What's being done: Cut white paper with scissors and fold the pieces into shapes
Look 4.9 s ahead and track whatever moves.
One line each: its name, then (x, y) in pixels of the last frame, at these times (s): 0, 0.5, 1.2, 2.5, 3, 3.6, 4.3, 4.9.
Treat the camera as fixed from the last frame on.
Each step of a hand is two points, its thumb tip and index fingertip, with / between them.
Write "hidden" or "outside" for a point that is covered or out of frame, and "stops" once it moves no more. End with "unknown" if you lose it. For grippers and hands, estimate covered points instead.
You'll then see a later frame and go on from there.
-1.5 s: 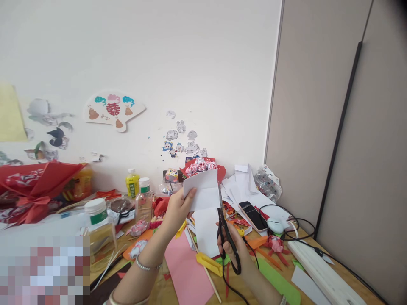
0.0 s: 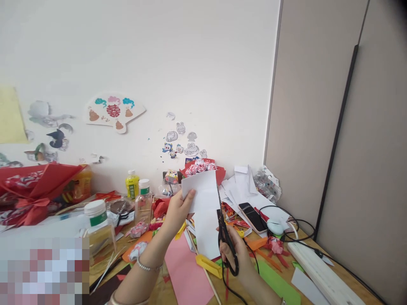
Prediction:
black-handled scissors: (224, 231) (226, 230) (230, 229) (233, 228) (233, 229) (234, 228) (234, 227) (234, 223)
white paper square: (202, 191) (205, 195) (208, 197) (214, 203) stops
left hand: (195, 190)/(192, 201) (200, 192)/(197, 201) (203, 193)/(200, 203) (208, 198)/(205, 209) stops

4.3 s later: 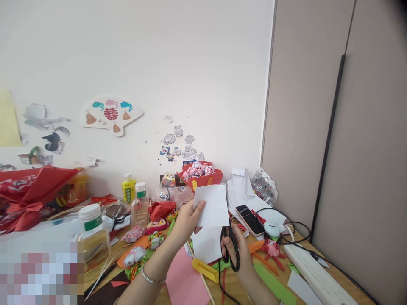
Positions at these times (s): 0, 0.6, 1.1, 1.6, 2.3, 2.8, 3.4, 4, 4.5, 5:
black-handled scissors: (230, 230) (230, 226) (212, 240) (220, 262) (220, 262) (220, 262) (220, 262) (208, 241) (215, 234) (211, 250)
white paper square: (211, 206) (210, 206) (195, 205) (198, 242) (204, 231) (201, 240) (199, 234) (172, 223) stops
left hand: (206, 201)/(202, 212) (205, 201)/(202, 211) (193, 202)/(189, 211) (197, 234)/(192, 247) (203, 245)/(207, 257) (201, 250)/(197, 269) (197, 241)/(193, 257) (176, 226)/(176, 246) (176, 225)/(174, 247) (177, 227)/(179, 243)
right hand: (224, 234)/(221, 227) (224, 230)/(221, 227) (223, 252)/(217, 240) (215, 235)/(214, 244) (218, 232)/(220, 242) (216, 238)/(218, 244) (215, 236)/(214, 245) (218, 256)/(215, 250) (217, 244)/(213, 231) (210, 261)/(208, 248)

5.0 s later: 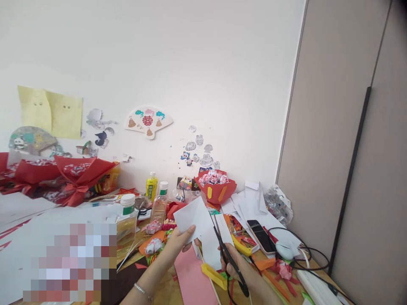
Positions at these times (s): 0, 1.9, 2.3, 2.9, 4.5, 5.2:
black-handled scissors: (225, 252) (224, 247) (221, 248) (218, 249) (238, 264) (238, 264)
white paper square: (193, 219) (196, 222) (195, 221) (193, 220) (218, 237) (220, 244)
left hand: (197, 224)/(196, 240) (199, 226)/(195, 241) (199, 226)/(197, 239) (196, 224)/(191, 241) (209, 241)/(204, 251) (211, 245)/(204, 254)

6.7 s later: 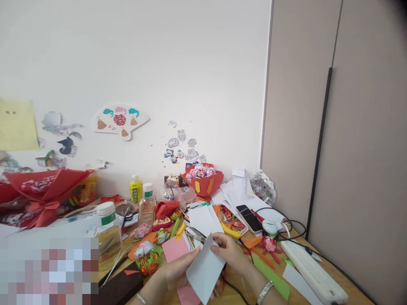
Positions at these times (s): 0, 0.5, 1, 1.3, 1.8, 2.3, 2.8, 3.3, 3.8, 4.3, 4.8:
white paper square: (205, 269) (203, 252) (194, 238) (196, 240) (205, 253) (205, 251) (205, 252) (203, 267) (203, 271) (204, 269) (205, 263)
white paper square: hidden (207, 260) (222, 221) (224, 224) stops
left hand: (201, 248)/(215, 264) (205, 246)/(212, 249) (199, 236)/(199, 237) (204, 243)/(200, 240) (210, 246)/(211, 250) (211, 249)/(209, 250) (212, 249)/(209, 251) (207, 241)/(202, 249) (206, 240)/(201, 249) (207, 242)/(201, 248) (209, 246)/(201, 251)
right hand: (210, 247)/(207, 241) (215, 237)/(214, 234) (230, 227)/(233, 224) (226, 227)/(226, 225) (213, 239)/(213, 243) (213, 238)/(212, 242) (213, 239)/(212, 243) (210, 249)/(209, 252) (210, 251)/(210, 255) (211, 249)/(210, 253) (213, 244)/(212, 248)

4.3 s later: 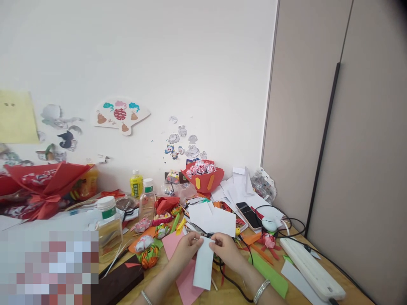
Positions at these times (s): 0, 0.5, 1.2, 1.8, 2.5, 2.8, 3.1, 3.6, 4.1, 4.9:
white paper square: (204, 263) (206, 257) (209, 248) (211, 244) (209, 246) (209, 246) (210, 247) (209, 247) (212, 243) (211, 238)
left hand: (208, 237)/(201, 243) (209, 241)/(202, 246) (210, 242)/(201, 249) (207, 239)/(203, 250) (208, 241)/(203, 250) (207, 241)/(203, 251) (208, 240)/(204, 256) (208, 241)/(204, 254) (209, 242)/(204, 253) (207, 239)/(203, 246)
right hand: (212, 244)/(211, 247) (213, 239)/(212, 243) (217, 233)/(217, 237) (220, 230)/(220, 235) (218, 232)/(218, 236) (218, 232)/(218, 236) (218, 233)/(217, 237) (217, 234)/(217, 238) (220, 230)/(220, 234) (219, 226)/(222, 235)

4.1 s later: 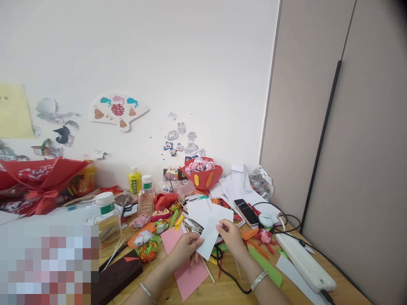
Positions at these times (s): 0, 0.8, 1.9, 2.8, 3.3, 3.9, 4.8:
white paper square: (209, 238) (208, 234) (205, 233) (206, 232) (206, 236) (209, 239) (206, 247)
left hand: (207, 237)/(201, 248) (204, 234)/(200, 241) (206, 245)/(205, 228) (208, 241)/(208, 231) (205, 235)/(210, 229) (201, 239)/(208, 228) (202, 231)/(200, 237)
right hand: (217, 226)/(217, 230) (217, 222)/(219, 231) (208, 233)/(207, 233) (208, 233)/(205, 225) (212, 226)/(207, 229) (217, 231)/(211, 230) (209, 234)/(205, 233)

